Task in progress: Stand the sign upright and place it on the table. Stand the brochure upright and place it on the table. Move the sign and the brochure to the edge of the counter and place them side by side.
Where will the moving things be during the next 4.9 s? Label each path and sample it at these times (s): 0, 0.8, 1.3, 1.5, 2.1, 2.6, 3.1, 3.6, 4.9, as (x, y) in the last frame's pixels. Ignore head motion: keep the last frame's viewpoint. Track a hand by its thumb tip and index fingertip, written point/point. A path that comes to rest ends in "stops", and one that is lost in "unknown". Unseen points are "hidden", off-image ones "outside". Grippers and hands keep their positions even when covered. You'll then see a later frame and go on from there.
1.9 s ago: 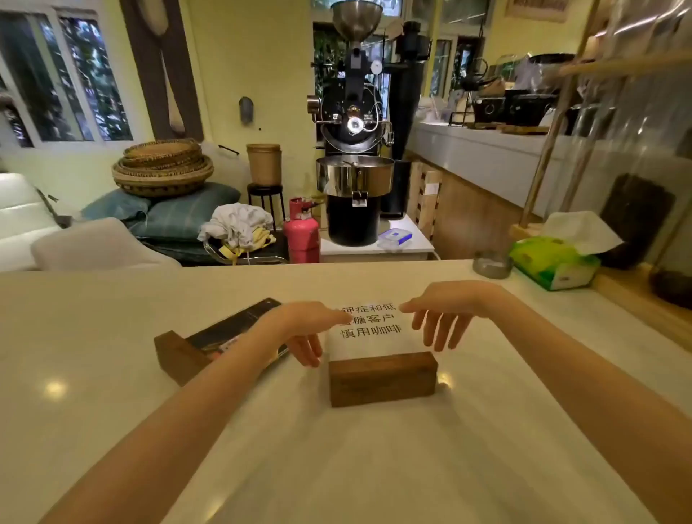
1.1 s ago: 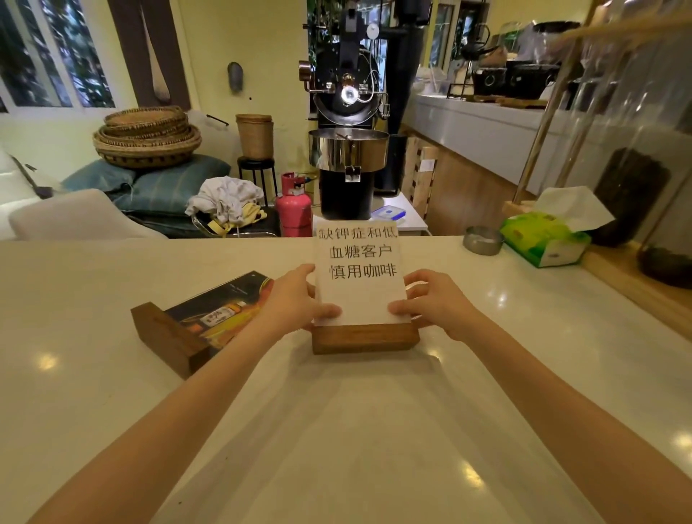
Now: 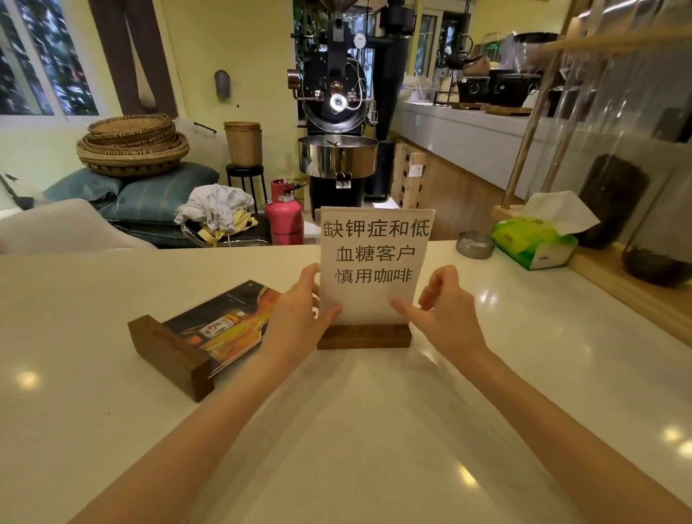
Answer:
white text sign with wooden base: (371, 280) (374, 279) (374, 279) (374, 279) (374, 279) (374, 279) (374, 279) (377, 280) (656, 288)
black and orange brochure with wooden base: (214, 331) (210, 329) (213, 313) (220, 286) (232, 283) (230, 284) (234, 285) (245, 281) (543, 244)
left hand: (342, 303)/(323, 261) (205, 316)/(197, 307) (204, 309)/(200, 291) (212, 295)/(209, 263) (251, 306)/(225, 259) (255, 317)/(222, 263) (260, 317)/(224, 260) (271, 315)/(236, 258) (537, 279)/(497, 232)
right hand: (393, 298)/(425, 288) (239, 341)/(239, 351) (234, 334)/(248, 324) (245, 313)/(261, 295) (263, 318)/(273, 290) (262, 321)/(274, 289) (407, 299)/(429, 285) (393, 302)/(390, 274) (671, 318)/(675, 299)

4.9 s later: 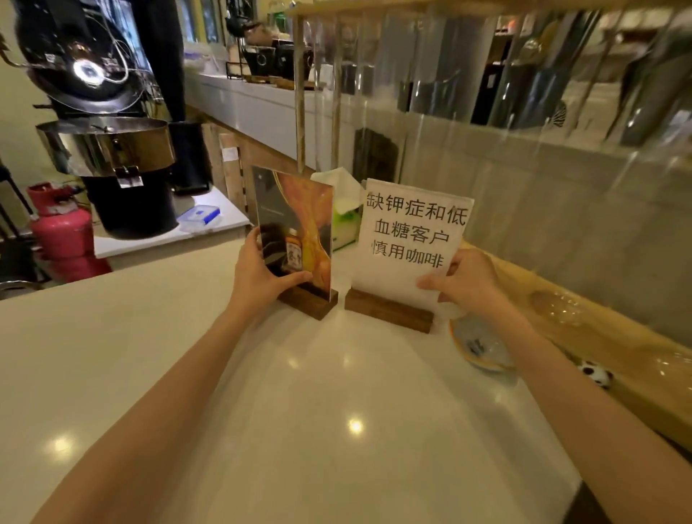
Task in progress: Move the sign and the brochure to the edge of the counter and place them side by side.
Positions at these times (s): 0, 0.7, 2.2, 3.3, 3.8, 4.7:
white text sign with wooden base: (405, 256) (443, 251) stops
black and orange brochure with wooden base: (296, 240) (367, 218) (385, 206) stops
left hand: (312, 273)/(268, 227) (374, 248)/(337, 200) (380, 260)/(372, 252) (384, 266)/(372, 259) (383, 267)/(368, 255) (400, 273)/(401, 267)
right hand: (417, 284)/(419, 264) (453, 274)/(460, 254) (393, 167)/(398, 166) (401, 175)/(402, 171) (401, 175)/(402, 169) (445, 190)/(447, 185)

